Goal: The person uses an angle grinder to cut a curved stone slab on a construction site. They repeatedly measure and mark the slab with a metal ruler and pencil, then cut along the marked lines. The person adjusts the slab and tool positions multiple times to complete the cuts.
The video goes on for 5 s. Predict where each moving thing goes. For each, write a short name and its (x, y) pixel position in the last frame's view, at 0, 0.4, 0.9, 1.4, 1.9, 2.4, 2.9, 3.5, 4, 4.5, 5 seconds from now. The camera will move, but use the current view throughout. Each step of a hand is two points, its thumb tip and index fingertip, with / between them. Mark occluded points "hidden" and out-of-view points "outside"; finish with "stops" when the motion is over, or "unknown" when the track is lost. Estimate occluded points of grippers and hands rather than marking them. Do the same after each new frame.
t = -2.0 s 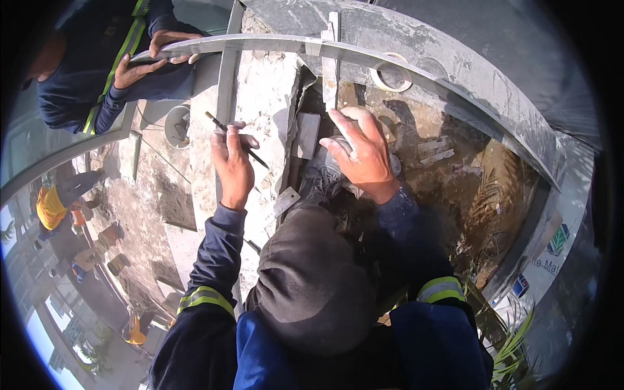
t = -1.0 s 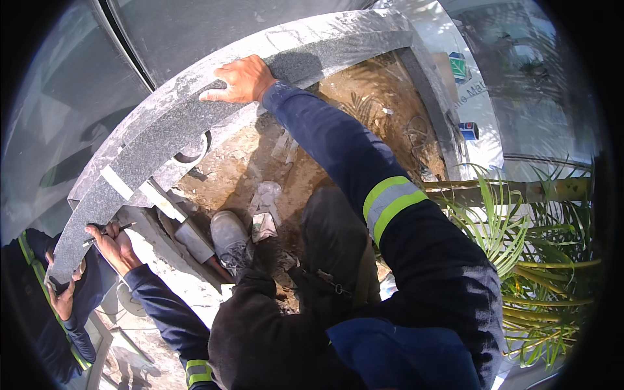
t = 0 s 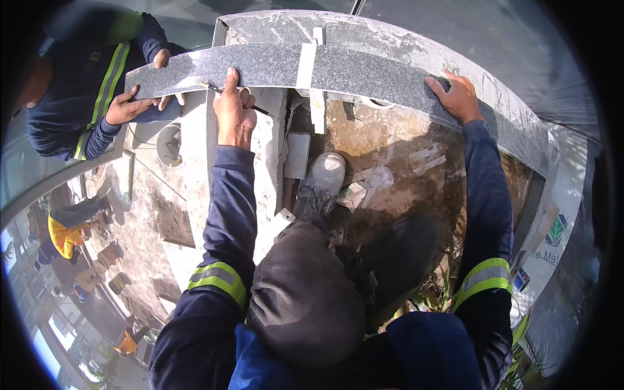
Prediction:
long grey granite slab: (361, 74) (364, 79) (421, 98) stops
black pencil: (237, 99) (245, 107) (244, 194) hidden hidden hidden hidden hidden hidden hidden hidden
angle grinder: hidden hidden hidden hidden hidden (465, 288) (465, 288) (465, 288) (465, 287) (474, 305) outside
left hand: (232, 70)/(233, 79) (239, 79)/(246, 88) (246, 197)/(241, 191) (243, 207)/(233, 188) (307, 2)/outside outside/(503, 1) (543, 70)/(525, 58) (584, 140)/(575, 127) (569, 139)/(564, 134) (568, 205)/(564, 200) (508, 333)/(508, 329)
right hand: (426, 82)/(444, 74) (430, 83)/(444, 73) (418, 160)/(425, 143) (427, 191)/(439, 167) (518, 301)/(518, 296) (482, 302)/(480, 300) (503, 299)/(500, 297) (505, 272)/(494, 274) (476, 270)/(464, 275) (482, 300)/(480, 295) outside

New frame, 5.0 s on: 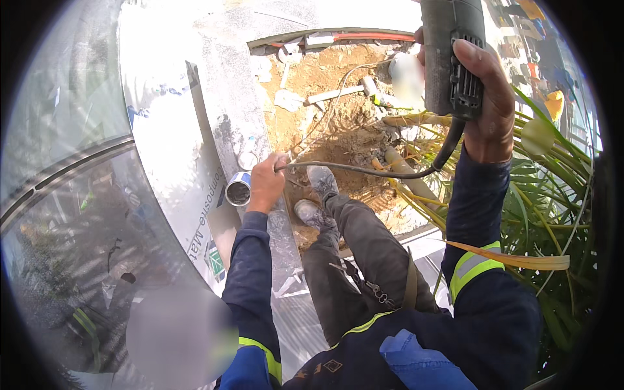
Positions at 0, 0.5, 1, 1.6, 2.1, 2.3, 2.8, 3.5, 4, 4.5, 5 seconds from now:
angle grinder: (453, 44) (457, 24) hidden (557, 156) (543, 187) (540, 193) (536, 167) (518, 224) (497, 247) (498, 230) (500, 215)
right hand: (463, 45)/(425, 29) (456, 44)/(443, 45) (557, 71)/(548, 72) (543, 150)/(540, 158) (540, 179)/(536, 181) (543, 185)/(536, 186) (548, 164)/(543, 164) (534, 222)/(527, 221) (517, 246)/(511, 247) (515, 233)/(506, 235) (514, 217)/(504, 216)

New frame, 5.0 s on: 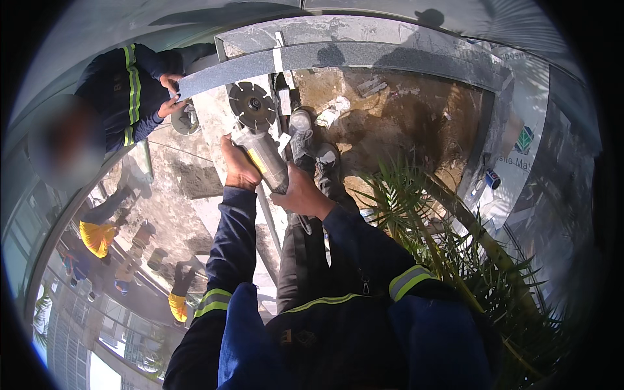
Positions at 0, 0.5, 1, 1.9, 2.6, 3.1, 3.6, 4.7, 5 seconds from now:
angle grinder: (260, 149) (281, 122) (256, 83) (260, 81) stops
left hand: (231, 133)/(256, 123) (292, 122)/(286, 114) (266, 83)/(254, 79) (272, 78)/(258, 72) stops
right hand: (274, 193)/(286, 173) (276, 171)/(287, 143) (357, 56)/(365, 38) unknown

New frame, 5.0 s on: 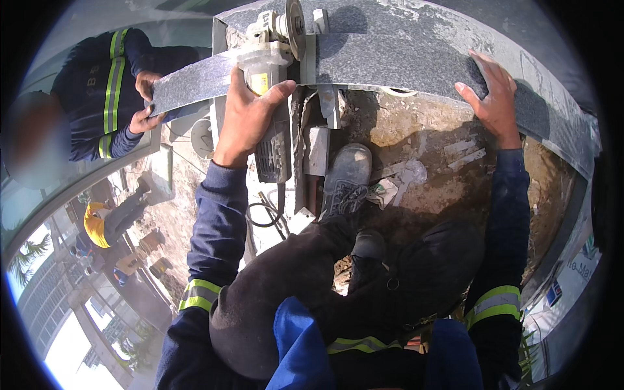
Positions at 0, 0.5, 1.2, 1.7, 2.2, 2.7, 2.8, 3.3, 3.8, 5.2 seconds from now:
angle grinder: (267, 90) (267, 97) (269, 89) (267, 100) (270, 88) (268, 100) (270, 96) (270, 91) (268, 102) (268, 103)
left hand: (290, 85)/(265, 71) (290, 94)/(264, 77) (291, 84)/(262, 68) (292, 98)/(263, 83) (294, 84)/(264, 69) (291, 97)/(263, 81) (291, 93)/(263, 78) (292, 88)/(265, 73) (290, 99)/(263, 85) (291, 101)/(262, 85)

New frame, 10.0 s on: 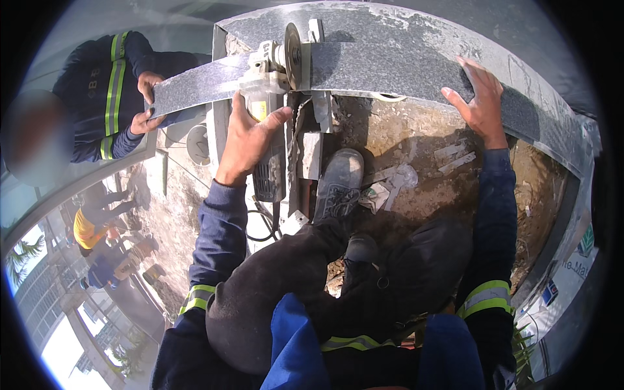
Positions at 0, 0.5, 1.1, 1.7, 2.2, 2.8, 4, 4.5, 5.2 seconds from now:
long grey granite slab: (366, 67) (366, 67) (366, 67) (366, 67) (366, 67) (366, 67) (366, 67) (404, 72) (420, 72)
angle grinder: (265, 112) (267, 107) (263, 122) (263, 129) (263, 132) (264, 135) (219, 111) (236, 112) (231, 118)
left hand: (288, 112)/(257, 93) (290, 106)/(262, 88) (287, 122)/(258, 104) (285, 131)/(259, 109) (284, 136)/(258, 115) (286, 140)/(262, 123) (232, 104)/(219, 94) (253, 108)/(240, 97) (249, 113)/(231, 100)
right hand: (445, 90)/(458, 59) (446, 90)/(458, 59) (448, 89)/(458, 58) (448, 88)/(459, 58) (447, 88)/(458, 58) (446, 88)/(456, 58) (419, 141)/(427, 95) (437, 105)/(453, 59) (438, 110)/(452, 58)

